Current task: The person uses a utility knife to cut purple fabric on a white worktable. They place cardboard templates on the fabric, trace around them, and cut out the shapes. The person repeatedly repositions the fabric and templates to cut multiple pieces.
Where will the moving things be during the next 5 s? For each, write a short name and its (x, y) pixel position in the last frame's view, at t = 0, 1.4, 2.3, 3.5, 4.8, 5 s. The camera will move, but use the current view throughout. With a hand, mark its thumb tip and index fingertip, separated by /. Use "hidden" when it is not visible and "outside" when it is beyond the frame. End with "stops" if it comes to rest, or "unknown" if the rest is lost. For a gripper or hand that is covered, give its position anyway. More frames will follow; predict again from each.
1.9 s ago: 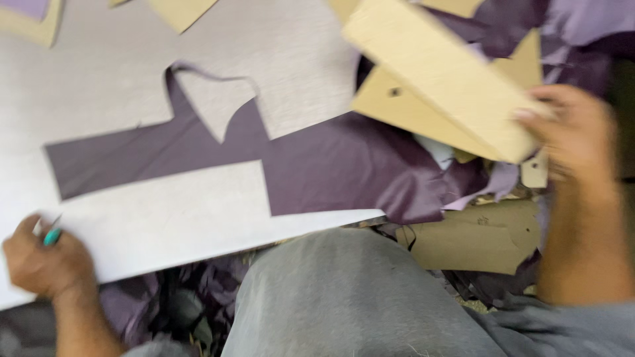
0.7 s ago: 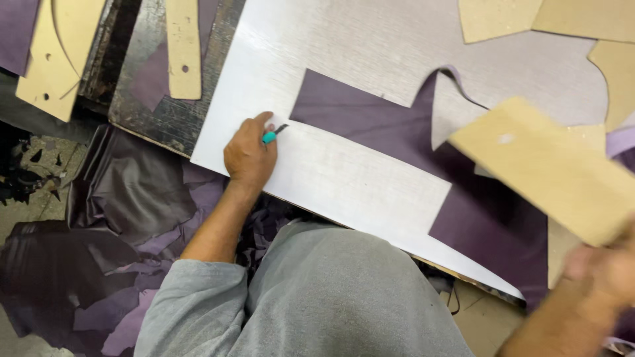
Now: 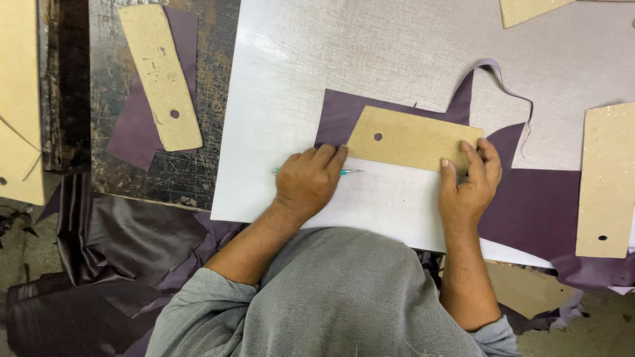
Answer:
teal utility knife: (342, 172) (310, 170) (285, 159) (444, 71) (319, 111) (319, 104)
short slant-ended cardboard template: (415, 140) (384, 136) (372, 138) (366, 149) (379, 136) (379, 136)
left hand: (338, 160)/(340, 147) (312, 154)/(311, 146) (304, 160)/(302, 134) (424, 132)/(431, 139) (318, 119)/(314, 105) (318, 115)/(312, 103)
right hand: (446, 162)/(463, 145) (408, 166)/(411, 157) (360, 174)/(369, 151) (345, 184)/(360, 156) (340, 189)/(360, 151) (339, 188)/(360, 150)

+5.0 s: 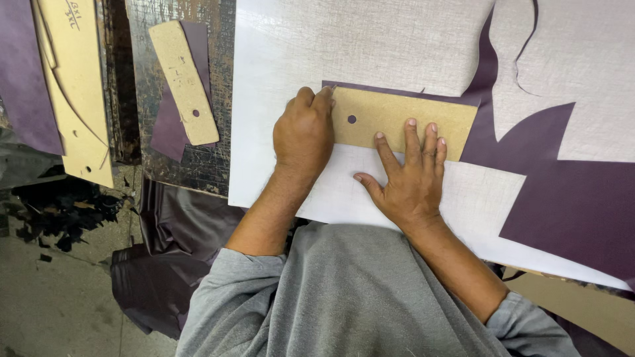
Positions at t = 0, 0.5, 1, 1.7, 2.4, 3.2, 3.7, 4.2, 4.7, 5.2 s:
teal utility knife: (330, 92) (296, 118) (261, 143) (208, 145) (305, 104) (217, 144) (321, 124) (431, 102) (397, 102) (225, 228)
short slant-ended cardboard template: (399, 123) (397, 120) (399, 123) (393, 117) (415, 122) (244, 70) stops
large purple leather sheet: (577, 208) (577, 208) (577, 208) (577, 208) (606, 189) outside outside outside stops
slant-ended purple leather panel: hidden hidden hidden hidden (427, 94) (206, 72) stops
thin purple leather offcut: hidden hidden hidden hidden (500, 42) (487, 59) (478, 76) (489, 80) (429, 64) (230, 197)
left hand: (330, 103)/(324, 91) (306, 155)/(308, 133) (319, 153)/(326, 139) (278, 140)/(280, 134) (368, 136)/(376, 86) (292, 107)/(275, 89) (446, 137)/(467, 119) (451, 120)/(448, 88) (415, 100)/(401, 98) (231, 217)/(225, 217)
right hand: (355, 178)/(378, 139) (357, 175)/(381, 139) (358, 176)/(383, 137) (390, 159)/(405, 118) (496, 61)/(507, 59) (561, 101)/(590, 72) (546, 158)/(578, 134) (610, 210)/outside outside outside

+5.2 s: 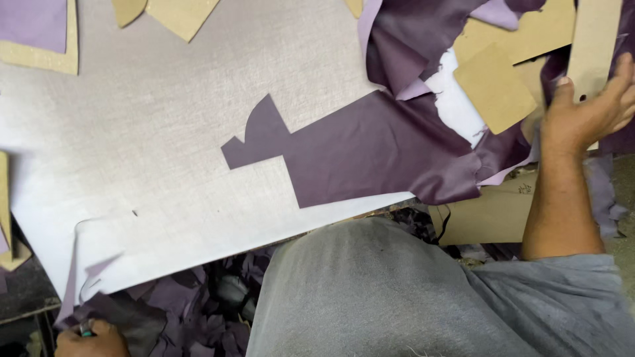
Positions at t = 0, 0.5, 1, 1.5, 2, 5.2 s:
teal utility knife: (86, 330) (208, 227) (293, 194) (291, 219) (244, 226) (172, 270)
long rectangular cardboard template: (595, 50) (573, 76) (573, 76) hidden hidden hidden
large purple leather sheet: (362, 149) (362, 149) (356, 152) (288, 124) (266, 148) (259, 171)
left hand: (91, 316)/(82, 320) (212, 219)/(207, 213) (302, 191)/(301, 183) (331, 218)/(290, 167) (267, 211)/(272, 199) (185, 250)/(168, 243)
right hand: (565, 83)/(618, 51) (457, 169)/(480, 148) (447, 175)/(471, 160) (347, 201)/(319, 149) (299, 229)/(295, 143) (418, 151)/(432, 125)

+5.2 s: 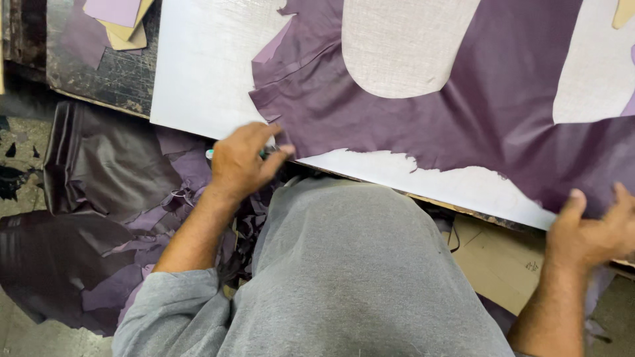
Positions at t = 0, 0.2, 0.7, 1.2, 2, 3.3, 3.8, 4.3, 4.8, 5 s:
teal utility knife: (263, 152) (241, 69) (273, 60) (240, 70) (245, 70) (228, 80) (238, 79) (261, 76) (249, 86) (248, 86)
large purple leather sheet: (476, 114) (479, 120) (474, 133) (465, 104) (477, 129) (467, 125) (500, 106) (506, 113) (492, 127) (498, 126)
left hand: (285, 141)/(274, 124) (267, 64)/(247, 42) (276, 57)/(273, 49) (249, 64)/(239, 45) (267, 58)/(249, 47) (245, 67)/(233, 64) (257, 69)/(242, 69) (266, 56)/(261, 48) (256, 66)/(255, 56) (258, 69)/(252, 55)
right hand: (555, 188)/(594, 173) (449, 169)/(498, 131) (302, 186)/(310, 122) (289, 121)/(293, 53) (438, 166)/(476, 125) (445, 126)/(473, 78) (474, 174)/(492, 136) (509, 157)/(515, 145) (511, 179)/(511, 173) (514, 187)/(517, 179)

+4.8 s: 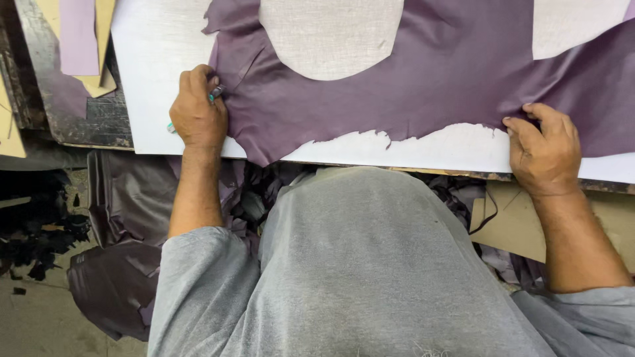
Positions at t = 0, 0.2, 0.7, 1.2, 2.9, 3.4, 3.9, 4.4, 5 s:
teal utility knife: (212, 96) (212, 96) (196, 107) (215, 103) outside outside (262, 105) (304, 94) (353, 109)
curved L-shaped cardboard template: hidden hidden hidden hidden outside outside outside (415, 63) (418, 50)
large purple leather sheet: (451, 74) (456, 72) (438, 87) (424, 111) (428, 90) (432, 105) (436, 110) stops
left hand: (214, 76)/(209, 67) (218, 78)/(207, 67) (195, 93)/(194, 91) (225, 82)/(219, 65) outside outside (254, 58)/(258, 55) (361, 97)/(368, 82) (363, 97)/(364, 79)
right hand: (510, 125)/(508, 119) (514, 134)/(515, 124) (515, 144)/(494, 133) (421, 178)/(418, 151) outside (398, 99)/(388, 45) outside outside (464, 1)/outside

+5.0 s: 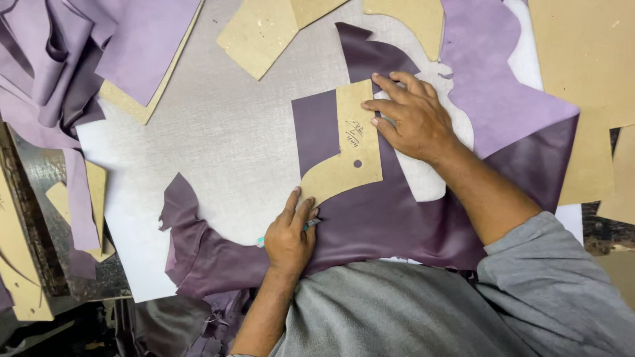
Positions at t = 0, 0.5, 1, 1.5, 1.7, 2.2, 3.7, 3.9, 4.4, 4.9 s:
teal utility knife: (308, 225) (312, 224) (319, 222) (288, 231) (294, 223) (302, 214) (169, 277) (178, 272) (169, 274) (319, 218)
curved L-shaped cardboard template: (354, 159) (356, 159) (358, 159) (390, 156) (359, 163) (361, 156) (358, 175) (358, 175) (358, 175) (362, 185)
large purple leather sheet: (382, 213) (382, 213) (382, 213) (382, 213) (382, 213) (382, 213) (382, 215) (370, 223) (368, 238) (359, 239)
left hand: (315, 212)/(311, 199) (320, 211)/(312, 202) (324, 208)/(316, 201) (303, 212)/(294, 198) (307, 206)/(304, 189) (319, 207)/(306, 191) (190, 257)/(170, 266) (190, 252)/(175, 265) (177, 259)/(156, 265) (320, 217)/(302, 191)
right hand: (373, 123)/(366, 106) (385, 116)/(379, 78) (389, 177)/(398, 136) (414, 162)/(407, 154) (391, 165)/(369, 165) (382, 179)/(372, 168) (528, 210)/(572, 187) (537, 220)/(585, 198) (524, 274)/(580, 256) (377, 246)/(373, 218)

